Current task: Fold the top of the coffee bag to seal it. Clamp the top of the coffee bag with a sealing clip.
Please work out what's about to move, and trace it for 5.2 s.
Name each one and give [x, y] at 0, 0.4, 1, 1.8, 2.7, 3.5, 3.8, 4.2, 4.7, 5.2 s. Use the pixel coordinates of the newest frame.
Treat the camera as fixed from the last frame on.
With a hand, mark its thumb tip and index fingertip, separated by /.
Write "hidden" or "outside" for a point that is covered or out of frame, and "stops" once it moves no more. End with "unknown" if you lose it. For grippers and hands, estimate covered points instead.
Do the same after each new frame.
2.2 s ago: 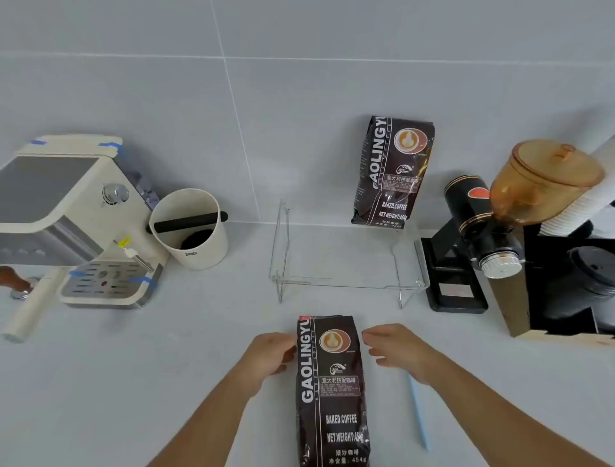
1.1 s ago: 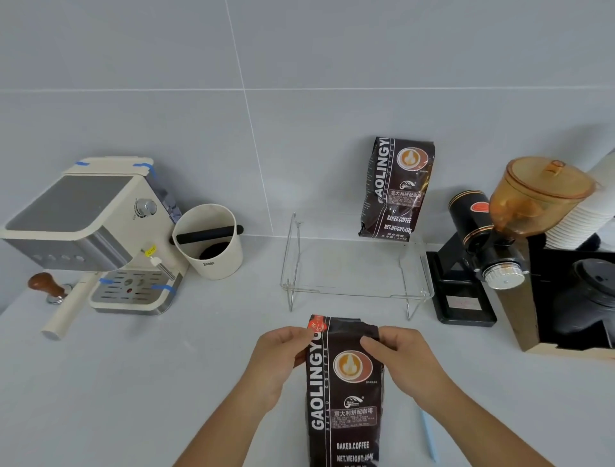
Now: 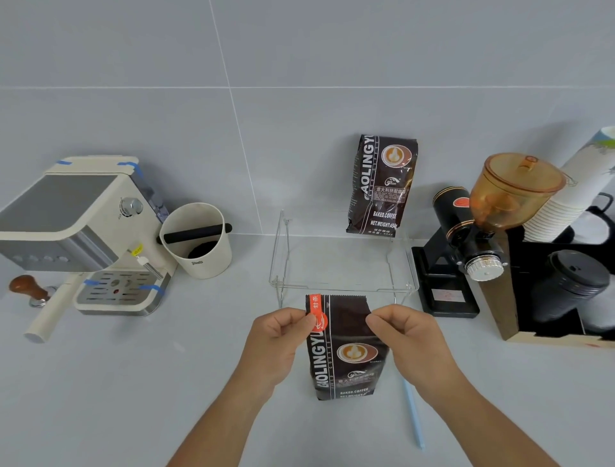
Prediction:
dark brown coffee bag: [345, 349] [340, 349] [340, 358] [344, 367] [348, 371] [349, 364] stops
light blue sealing clip: [413, 412] [413, 412] [413, 412] [413, 412] [413, 412] [413, 412] [425, 390] [428, 391] [427, 341] [362, 326]
left hand: [313, 317]/[320, 324] [309, 317]/[312, 305] [316, 322]/[318, 313] [325, 352]/[327, 325] [326, 338]/[333, 339] [318, 332]/[331, 326] [316, 333]/[331, 327] [316, 334]/[327, 325] [311, 338]/[316, 326] [308, 341]/[318, 331]
right hand: [369, 319]/[364, 326] [367, 323]/[363, 313] [356, 326]/[350, 320] [356, 327]/[347, 326] [368, 342]/[355, 336] [440, 343]/[432, 336] [458, 393]/[451, 393] [458, 398]/[462, 412] [448, 350]/[445, 353] [390, 314]/[379, 307]

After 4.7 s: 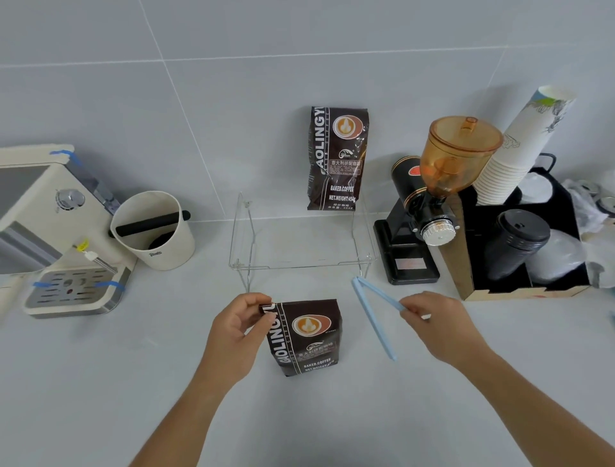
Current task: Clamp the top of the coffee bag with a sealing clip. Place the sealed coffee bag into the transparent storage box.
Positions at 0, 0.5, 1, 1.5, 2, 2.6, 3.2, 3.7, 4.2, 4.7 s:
light blue sealing clip: [381, 306] [293, 302] [256, 332] [262, 327] [286, 315] [303, 313] [296, 317] [289, 311] [293, 309] [294, 299]
left hand: [269, 316]/[272, 303] [267, 319]/[275, 308] [265, 322]/[254, 285] [263, 321]/[264, 297] [270, 325]/[272, 305] [304, 310]/[307, 304] [297, 312]/[298, 311] [272, 326]/[275, 306] [278, 354]/[276, 318] [281, 351]/[280, 329]
right hand: [404, 313]/[401, 316] [342, 283]/[332, 278] [307, 288]/[298, 285] [306, 352]/[301, 283] [335, 326]/[326, 288] [338, 317]/[332, 304] [337, 311]/[332, 308] [340, 319]/[330, 298] [329, 343]/[321, 313] [331, 345]/[328, 321]

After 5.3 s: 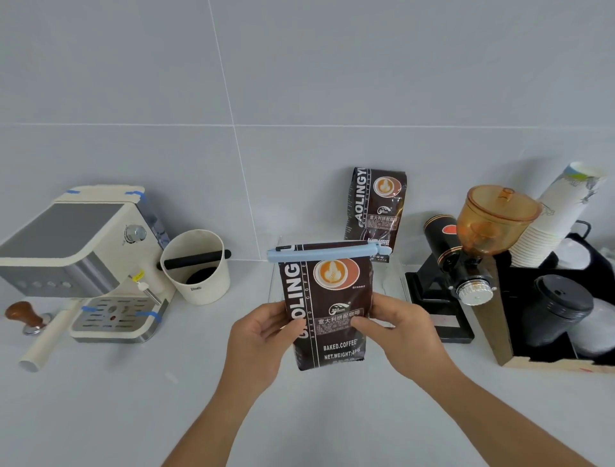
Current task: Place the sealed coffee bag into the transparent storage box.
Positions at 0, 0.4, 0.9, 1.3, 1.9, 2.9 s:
dark brown coffee bag: [328, 306] [321, 232] [312, 215] [309, 217] [311, 216] [310, 213]
light blue sealing clip: [329, 252] [323, 173] [316, 169] [312, 182] [315, 175] [313, 171]
left hand: [299, 325]/[298, 308] [294, 247]/[296, 230] [288, 228]/[295, 209] [290, 233]/[294, 214] [297, 233]/[296, 211] [298, 226]/[294, 221]
right hand: [357, 320]/[350, 300] [348, 246]/[342, 230] [334, 228]/[326, 210] [326, 226]/[320, 211] [324, 230]/[325, 212] [327, 225]/[322, 210]

